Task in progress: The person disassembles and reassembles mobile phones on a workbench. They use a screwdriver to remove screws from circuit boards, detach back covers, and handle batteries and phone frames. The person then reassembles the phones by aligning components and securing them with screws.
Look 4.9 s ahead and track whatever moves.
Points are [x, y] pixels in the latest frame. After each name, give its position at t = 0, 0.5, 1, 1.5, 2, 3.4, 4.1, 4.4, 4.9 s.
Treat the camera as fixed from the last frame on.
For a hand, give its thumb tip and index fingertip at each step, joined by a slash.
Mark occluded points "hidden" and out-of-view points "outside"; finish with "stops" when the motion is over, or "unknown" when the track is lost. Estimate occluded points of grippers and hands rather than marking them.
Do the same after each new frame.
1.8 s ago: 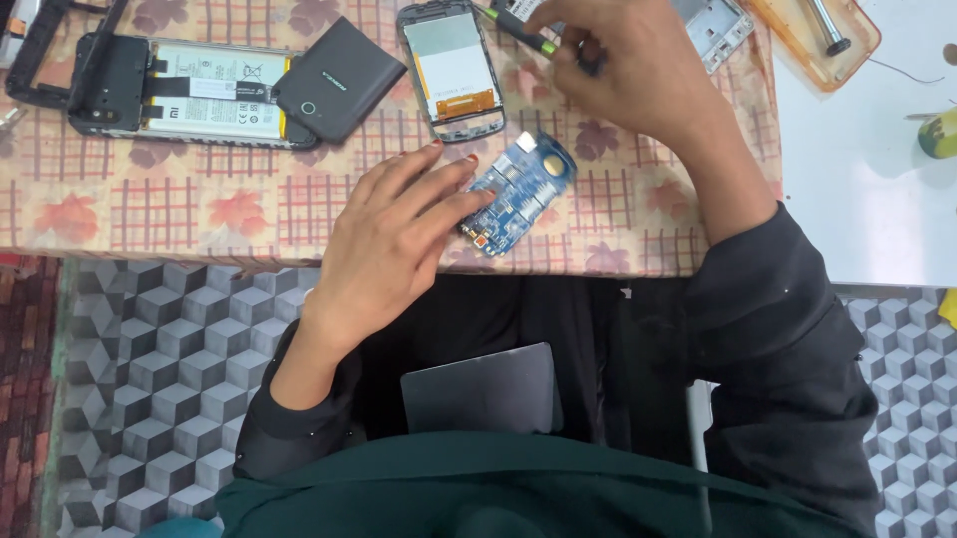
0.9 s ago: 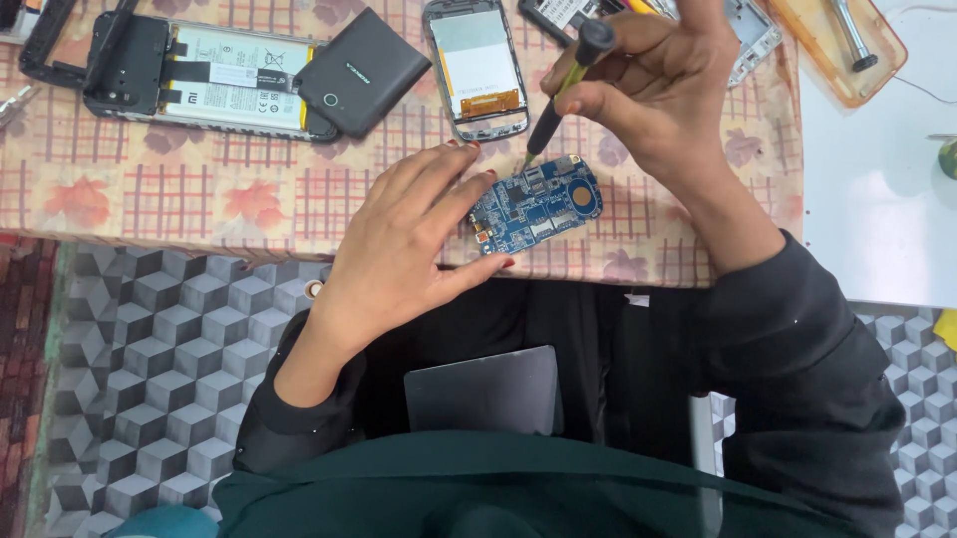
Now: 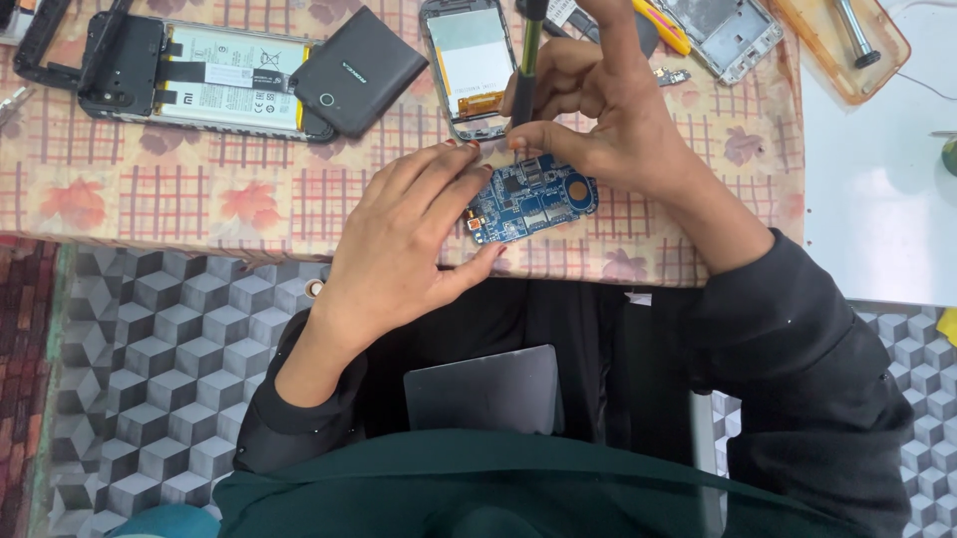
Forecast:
blue circuit board: [531, 199] [521, 197] [519, 198] [526, 202] [505, 205] [505, 207] [507, 205] [508, 205] [518, 212]
green and black screwdriver: [528, 75] [546, 65] [525, 84] [532, 86] [525, 92] [522, 94] [528, 87] [533, 91] [529, 97]
left hand: [496, 249]/[481, 169] [475, 237]/[476, 167] [468, 241]/[484, 177] [468, 241]/[493, 182] [467, 215]/[467, 165] [497, 245]/[471, 168] stops
right hand: [522, 129]/outside [535, 114]/outside [519, 138]/[554, 10] [524, 139]/[547, 12] [511, 154]/[553, 10] [494, 147]/[557, 1] [511, 138]/outside [521, 133]/outside [521, 140]/[524, 27]

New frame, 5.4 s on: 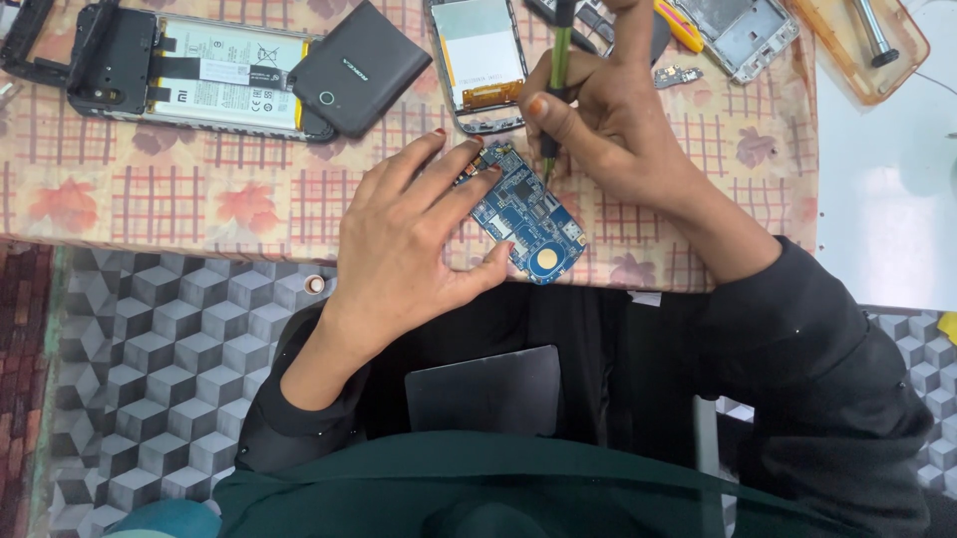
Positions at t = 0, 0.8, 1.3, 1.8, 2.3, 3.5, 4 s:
green and black screwdriver: [558, 85] [570, 87] [572, 82] [581, 78] [575, 83] [568, 92] [553, 133]
left hand: [507, 245]/[489, 173] [509, 245]/[491, 172] [507, 245]/[489, 172] [508, 245]/[490, 173] [508, 244]/[491, 172] [510, 246]/[494, 172] [503, 246]/[525, 204]
right hand: [538, 104]/outside [554, 91]/outside [553, 82]/outside [558, 81]/outside [556, 85]/outside [547, 107]/[602, 1] [521, 166]/[568, 74]

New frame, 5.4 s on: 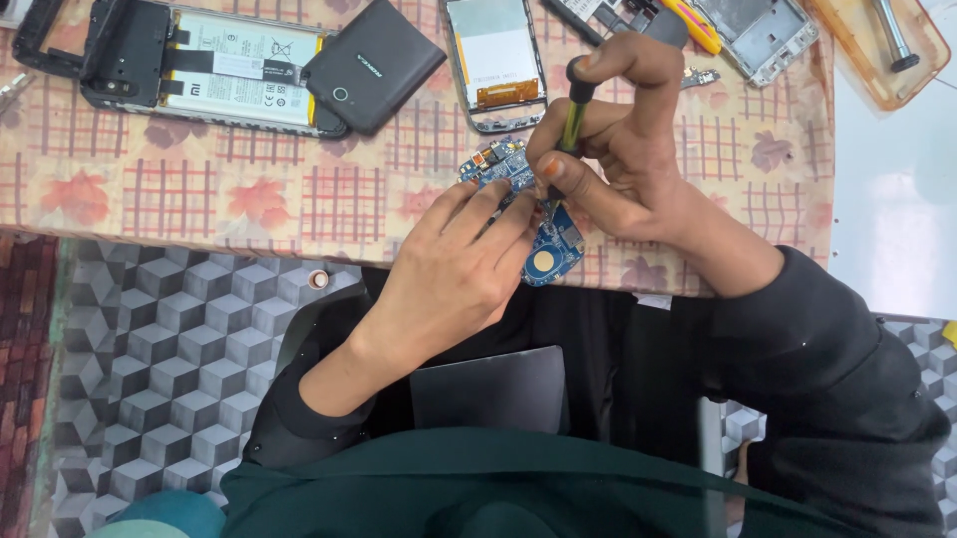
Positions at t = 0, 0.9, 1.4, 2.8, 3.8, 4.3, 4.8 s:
green and black screwdriver: [568, 138] [566, 131] [556, 119] [579, 88] [592, 72] [573, 108] [597, 75]
left hand: [515, 253]/[526, 216] [518, 256]/[536, 208] [524, 257]/[539, 213] [509, 254]/[536, 227] [541, 288]/[528, 232] [543, 305]/[530, 246] [548, 308]/[528, 243]
right hand: [546, 156]/[595, 81] [547, 145]/[586, 52] [543, 125]/[565, 45] [556, 88]/[625, 0] [566, 74]/outside [557, 103]/[590, 26] [565, 77]/outside

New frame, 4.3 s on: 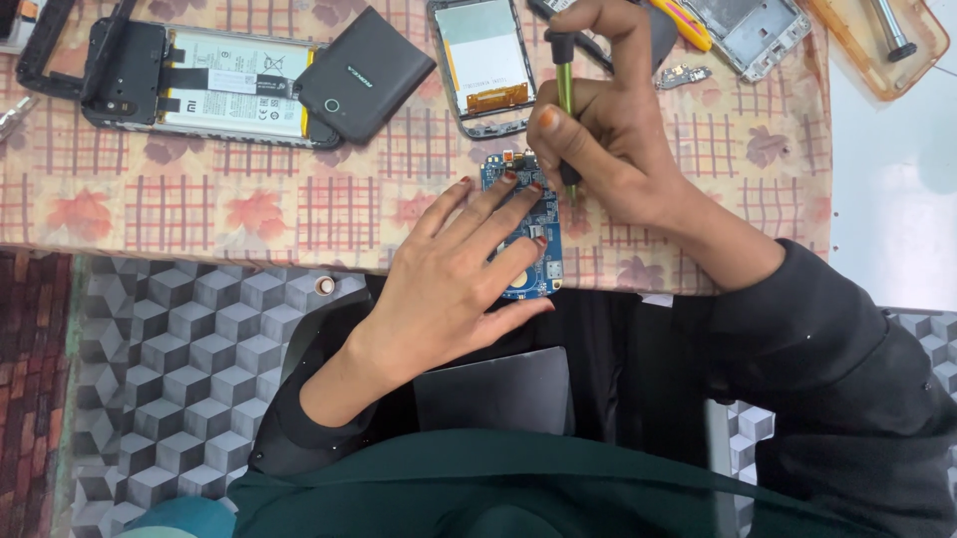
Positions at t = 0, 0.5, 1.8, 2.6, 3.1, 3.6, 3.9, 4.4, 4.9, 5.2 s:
blue circuit board: [522, 224] [519, 221] [514, 215] [518, 221] [521, 226] [523, 231] [507, 227] [497, 234] [494, 222] [494, 222]
green and black screwdriver: [567, 109] [589, 75] [589, 70] [586, 86] [586, 91] [590, 95] [580, 93] [521, 124] [540, 89] [549, 84]
left hand: [544, 306]/[529, 247] [549, 309]/[527, 245] [517, 303]/[512, 257] [513, 300]/[528, 257] [511, 300]/[527, 262] [527, 301]/[525, 265] [481, 298]/[511, 276] [492, 277]/[496, 237] [495, 265]/[490, 225] [497, 267]/[491, 226]
right hand: [550, 105]/[581, 26] [558, 79]/outside [561, 76]/outside [557, 96]/[626, 25] [557, 100]/[618, 32] [563, 99]/[609, 25] [539, 106]/[609, 19] [514, 177]/[549, 25] [521, 144]/outside [527, 137]/outside

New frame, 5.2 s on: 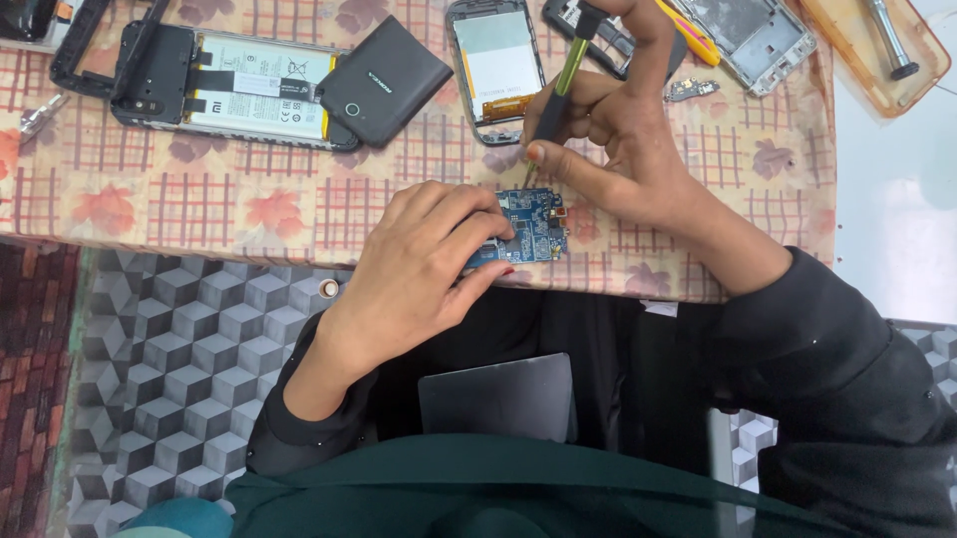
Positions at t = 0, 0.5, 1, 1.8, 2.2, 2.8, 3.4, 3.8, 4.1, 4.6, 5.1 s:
green and black screwdriver: [559, 94] [559, 96] [556, 120] [541, 139] [536, 132] [536, 138] [535, 135] [540, 108] [547, 114] [541, 121] [532, 132]
right hand: [537, 146]/[606, 13] [538, 146]/[607, 17] [536, 159]/[595, 47] [525, 196]/[548, 60] [534, 198]/[547, 44] [523, 202]/[536, 54] [518, 194]/[518, 116] [511, 176]/[570, 18] [517, 179]/[570, 17] [521, 176]/[544, 42] [524, 198]/[548, 37]

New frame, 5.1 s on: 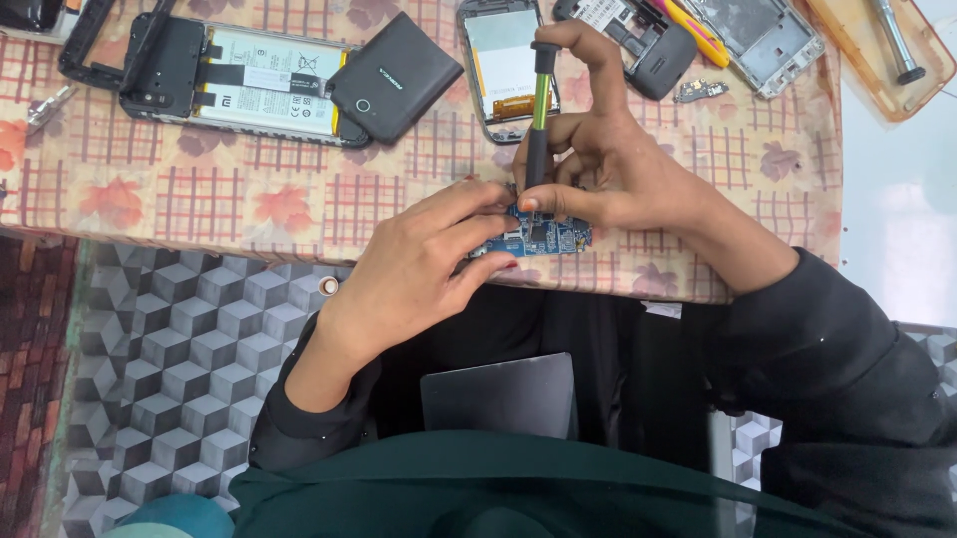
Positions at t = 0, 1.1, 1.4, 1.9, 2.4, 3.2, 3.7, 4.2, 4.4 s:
blue circuit board: [525, 224] [518, 214] [519, 214] [519, 213] [545, 226] [536, 226] stops
green and black screwdriver: [538, 131] [542, 140] [543, 141] [544, 200] [549, 133] [545, 142] [542, 132] stops
left hand: [507, 264]/[506, 225] [483, 264]/[482, 212] [483, 260]/[481, 214] [488, 257]/[486, 215] [506, 269]/[505, 229] [507, 273]/[505, 218] [490, 265]/[500, 210] [455, 239]/[491, 207] [450, 243]/[487, 209]
right hand: [529, 197]/[557, 37] [518, 185]/[552, 70] [535, 189]/[563, 80] [524, 218]/[564, 166] [547, 199]/[560, 55] [541, 200]/[559, 42] [535, 198]/[576, 42] [527, 189]/[578, 36] [516, 187]/[538, 88]

